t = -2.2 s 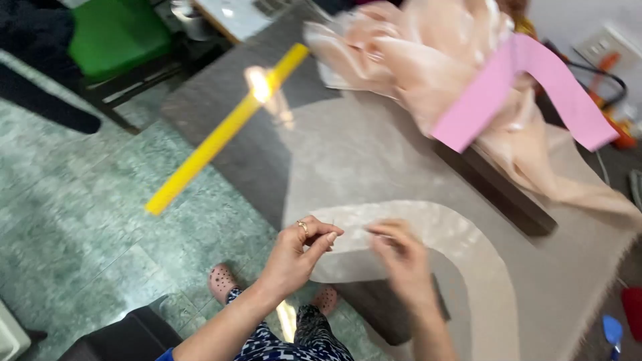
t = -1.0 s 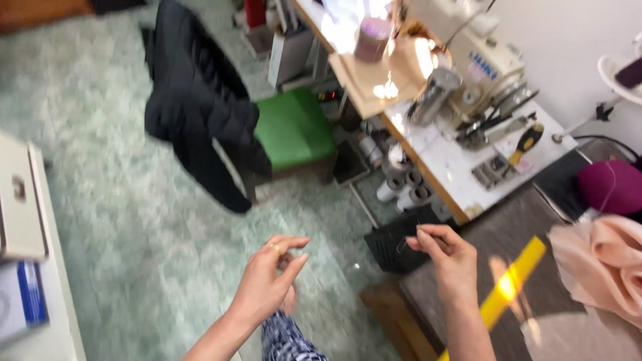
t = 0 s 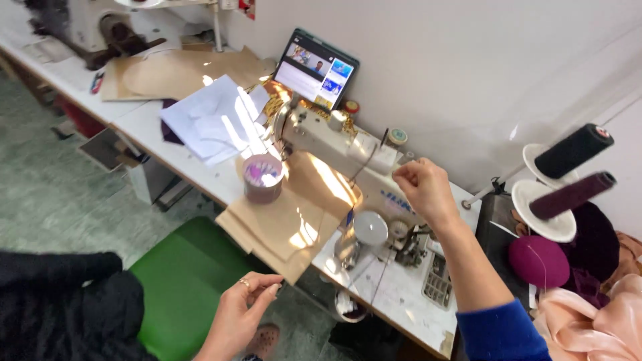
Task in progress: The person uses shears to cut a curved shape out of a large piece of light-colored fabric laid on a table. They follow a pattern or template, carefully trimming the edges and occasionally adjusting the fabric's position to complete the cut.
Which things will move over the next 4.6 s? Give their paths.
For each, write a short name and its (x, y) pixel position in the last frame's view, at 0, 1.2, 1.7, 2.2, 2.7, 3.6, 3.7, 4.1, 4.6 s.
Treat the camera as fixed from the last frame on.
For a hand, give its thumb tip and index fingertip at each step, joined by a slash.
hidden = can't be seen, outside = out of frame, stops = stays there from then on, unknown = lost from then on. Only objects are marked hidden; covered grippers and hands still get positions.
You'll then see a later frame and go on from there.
left hand: (274, 288)/(283, 283) (318, 271)/(325, 271) outside outside outside outside outside outside outside
right hand: (396, 176)/(395, 179) (466, 305)/(461, 311) outside outside outside outside outside outside outside

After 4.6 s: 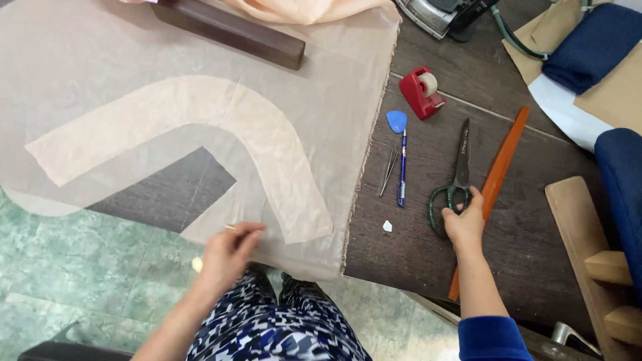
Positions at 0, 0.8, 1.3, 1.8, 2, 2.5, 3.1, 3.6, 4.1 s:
green-handled shears: (459, 180) (567, 137) (487, 104) (497, 105) (499, 108) (437, 191) (431, 246) (418, 236) (403, 228)
metal tweezers: (387, 173) (400, 163) (433, 159) stops
blue pen: (402, 170) (407, 163) (439, 171) stops
small white chalk piece: (387, 227) (389, 229) (391, 231) (392, 230) (403, 199) (415, 153) stops
left hand: (257, 235)/(263, 227) (403, 208)/(400, 174) (388, 233)/(385, 220) (389, 232)/(391, 231) (403, 201)/(400, 198) (384, 213)/(383, 201) (334, 282)/(332, 264) (328, 271)/(320, 253) (340, 283)/(338, 262)
right hand: (444, 213)/(472, 190) (517, 168)/(518, 157) (463, 134)/(471, 116) (482, 143)/(486, 131) (481, 143)/(485, 134) (433, 206)/(439, 210) (437, 245)/(446, 262) (422, 234)/(425, 251) (414, 236)/(402, 224)

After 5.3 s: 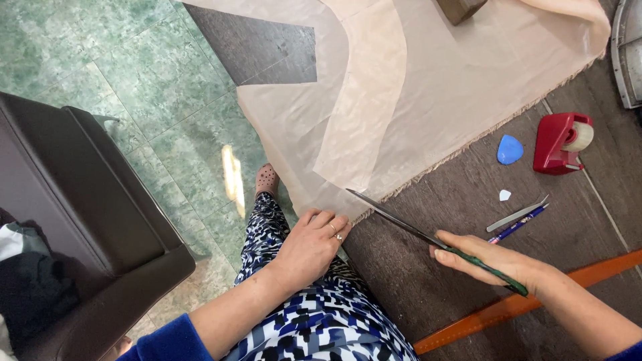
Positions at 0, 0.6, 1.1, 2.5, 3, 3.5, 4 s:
green-handled shears: (431, 241) (431, 238) (427, 236) (392, 220) (384, 227) (353, 236) (309, 224)
left hand: (338, 243)/(350, 225) (337, 243)/(350, 226) (337, 242)/(351, 225) (342, 234)/(346, 228) (301, 189)/(311, 183) (263, 160)/(275, 162) (253, 162)/(275, 149)
right hand: (439, 258)/(431, 238) (438, 252)/(434, 230) (428, 250)/(430, 228) (383, 229)/(396, 214) (381, 234)/(390, 252) (350, 238)/(347, 262) (299, 218)/(295, 241)

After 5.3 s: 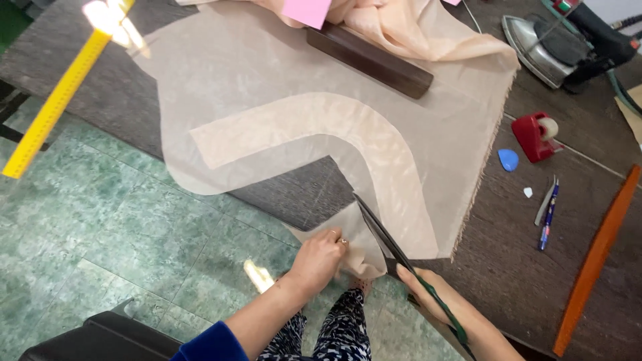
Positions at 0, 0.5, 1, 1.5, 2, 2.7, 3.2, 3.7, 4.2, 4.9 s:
green-handled shears: (409, 269) (483, 306) (500, 349) (473, 342) (466, 305) (462, 306) (456, 311) (459, 313) stops
sheer peach fabric scrap: (346, 239) (340, 237) (333, 216) (335, 207) stops
left hand: (348, 272)/(337, 259) (333, 229)/(330, 229) (368, 221)/(354, 222) (365, 248)/(395, 246) (368, 261)/(400, 251) stops
right hand: (392, 265)/(416, 288) (480, 309)/(472, 334) (516, 358)/outside (476, 348)/outside (458, 310)/(459, 323) (454, 312)/(454, 324) (450, 317)/(446, 323) (452, 322)/(448, 328) (447, 324)/(452, 337) (450, 320)/(460, 341)

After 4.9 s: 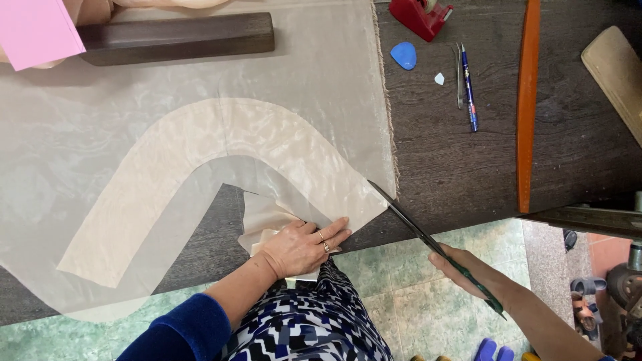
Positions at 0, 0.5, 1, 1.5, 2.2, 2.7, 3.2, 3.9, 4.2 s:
right hand: (426, 256)/(443, 268) (427, 259)/(435, 267) (427, 254)/(423, 265) (426, 256)/(423, 259) (423, 261)/(427, 271) (422, 261)/(431, 274) (423, 261)/(432, 275) stops

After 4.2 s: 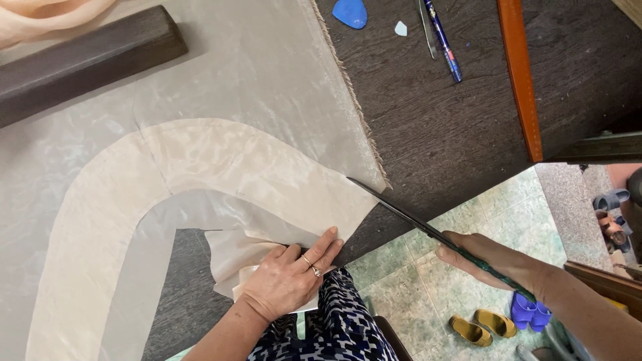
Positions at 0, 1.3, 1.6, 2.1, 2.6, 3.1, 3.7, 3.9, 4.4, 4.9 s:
green-handled shears: (437, 236) (413, 220) (397, 212) (397, 211) (400, 203) (409, 218) (379, 212) (374, 209) (374, 206) (355, 195)
sheer peach fabric scrap: (239, 261) (242, 263) (240, 262) (240, 262) (243, 261) (194, 272) (222, 262) stops
left hand: (321, 270)/(342, 243) (323, 273)/(340, 243) (323, 273)/(339, 243) (323, 271)/(339, 244) (326, 276)/(341, 246) (269, 263)/(280, 238) (304, 261)/(313, 227) stops
right hand: (434, 253)/(452, 266) (409, 235)/(423, 249) (391, 226)/(413, 239) (389, 224)/(413, 235) (391, 216)/(394, 220) (452, 216)/(419, 214) (368, 224)/(373, 238) (363, 223)/(376, 238) (366, 220)/(382, 235) (345, 210)/(364, 224)

